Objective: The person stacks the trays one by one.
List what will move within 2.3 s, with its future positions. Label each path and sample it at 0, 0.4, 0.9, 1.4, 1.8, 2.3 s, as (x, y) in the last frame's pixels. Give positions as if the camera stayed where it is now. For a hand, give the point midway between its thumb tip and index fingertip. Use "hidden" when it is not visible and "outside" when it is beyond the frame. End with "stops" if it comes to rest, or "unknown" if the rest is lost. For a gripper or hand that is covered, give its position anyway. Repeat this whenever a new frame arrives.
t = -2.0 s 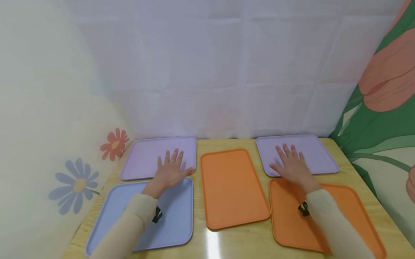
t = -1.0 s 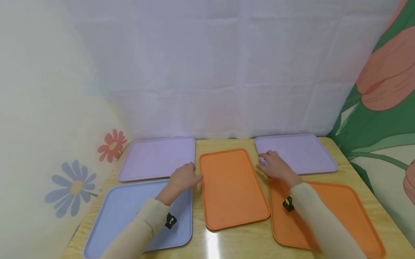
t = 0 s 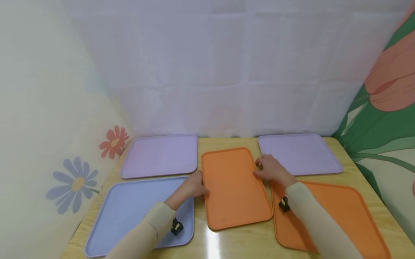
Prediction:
left hand: (194, 185) (194, 181) (194, 178) stops
right hand: (241, 168) (244, 170) (246, 171) (261, 170) (281, 175) (310, 181)

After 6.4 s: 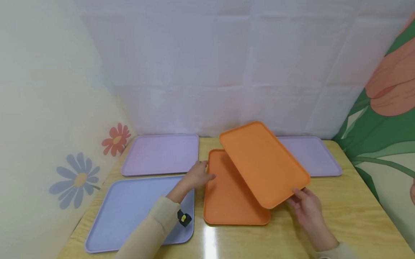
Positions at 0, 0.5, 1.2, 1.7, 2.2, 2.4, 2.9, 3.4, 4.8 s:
orange tray: (263, 163) (253, 163) (245, 162) (241, 169) (241, 179) (241, 181) (240, 181) (239, 182) (237, 183)
left hand: (199, 167) (205, 158) (201, 159) (196, 160) (197, 165) (197, 166) (198, 167) (197, 169) (195, 172)
right hand: (279, 184) (265, 185) (256, 184) (262, 169) (258, 164) (256, 165) (254, 166) (252, 168) (248, 169)

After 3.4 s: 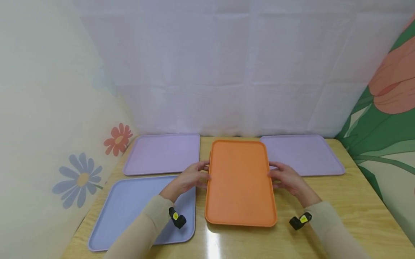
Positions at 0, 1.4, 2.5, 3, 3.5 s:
right hand: (253, 167) (249, 168) (248, 172) (259, 168) (278, 164)

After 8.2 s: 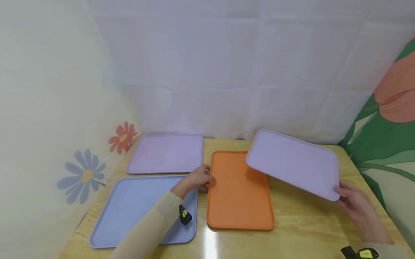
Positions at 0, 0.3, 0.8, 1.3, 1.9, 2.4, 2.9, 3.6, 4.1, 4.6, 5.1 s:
lilac tray: (294, 163) (283, 164) (272, 162) (257, 158) (247, 157) (243, 158) (243, 166) (247, 186) (246, 186) (246, 183) (243, 182)
left hand: (200, 174) (200, 173) (205, 168) (208, 163) (205, 157) (197, 157) (193, 156) (199, 161) (201, 160) (202, 167) (200, 167)
right hand: (317, 182) (307, 182) (293, 181) (278, 178) (263, 180) (253, 183) (272, 172) (260, 170) (259, 173) (260, 170) (257, 170)

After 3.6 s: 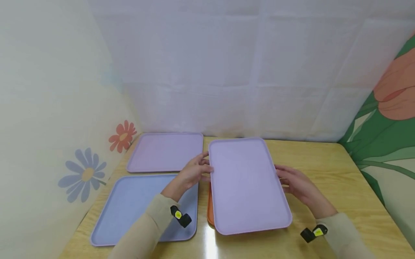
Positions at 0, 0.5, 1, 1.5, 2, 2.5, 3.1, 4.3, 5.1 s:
left hand: (199, 160) (201, 158) (202, 165) (200, 165) (199, 167) (199, 169) (199, 171) (197, 173) (158, 166)
right hand: (260, 168) (258, 171) (260, 168) (256, 168) (255, 170) (253, 172) (253, 174) (251, 175) (250, 177)

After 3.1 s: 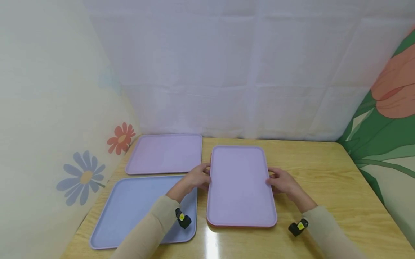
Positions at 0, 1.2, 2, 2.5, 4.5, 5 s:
left hand: (198, 172) (196, 174) (157, 168) (124, 171) unknown

